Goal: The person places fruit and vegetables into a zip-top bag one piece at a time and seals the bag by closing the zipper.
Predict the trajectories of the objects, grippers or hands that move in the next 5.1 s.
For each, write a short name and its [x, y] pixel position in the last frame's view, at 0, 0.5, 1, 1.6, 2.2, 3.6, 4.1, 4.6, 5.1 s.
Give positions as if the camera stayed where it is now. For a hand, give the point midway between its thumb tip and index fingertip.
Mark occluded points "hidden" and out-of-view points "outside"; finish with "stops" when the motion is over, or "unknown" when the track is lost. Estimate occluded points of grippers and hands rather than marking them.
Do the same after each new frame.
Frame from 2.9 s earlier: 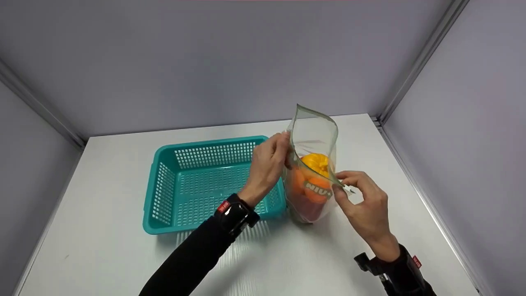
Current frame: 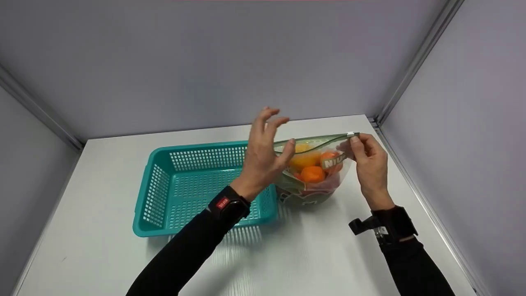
left hand: [288, 130] [335, 144] [336, 146] [325, 148] [312, 149] [293, 150] [282, 150] [271, 151] [257, 152]
right hand: [349, 138] [340, 145] [336, 148] [347, 144] [351, 144] [356, 141] stops

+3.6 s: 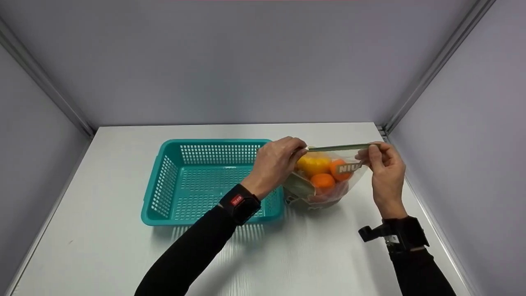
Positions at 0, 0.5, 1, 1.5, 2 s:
left hand: [305, 151] [294, 150] [283, 150] [269, 150] [266, 149]

